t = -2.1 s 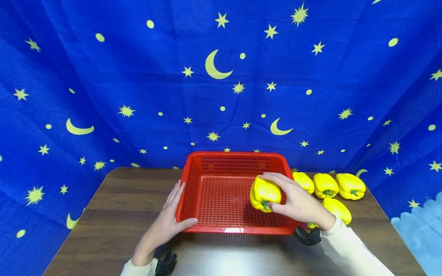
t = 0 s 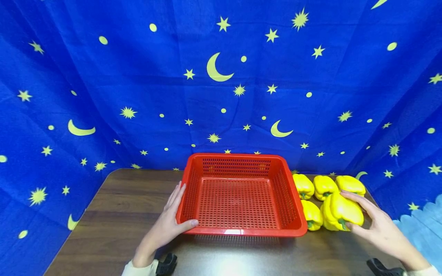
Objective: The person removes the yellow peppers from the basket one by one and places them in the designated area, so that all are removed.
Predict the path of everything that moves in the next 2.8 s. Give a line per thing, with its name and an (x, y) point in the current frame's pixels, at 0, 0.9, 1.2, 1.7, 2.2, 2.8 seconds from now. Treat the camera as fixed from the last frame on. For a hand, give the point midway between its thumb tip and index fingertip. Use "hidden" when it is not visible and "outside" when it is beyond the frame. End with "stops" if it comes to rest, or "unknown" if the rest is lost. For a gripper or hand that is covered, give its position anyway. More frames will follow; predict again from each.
yellow bell pepper: (343, 211) (363, 212) (368, 212) (370, 214) (366, 217) (364, 218)
right hand: (341, 210) (361, 210) (367, 212) (369, 214) (365, 217) (363, 217)

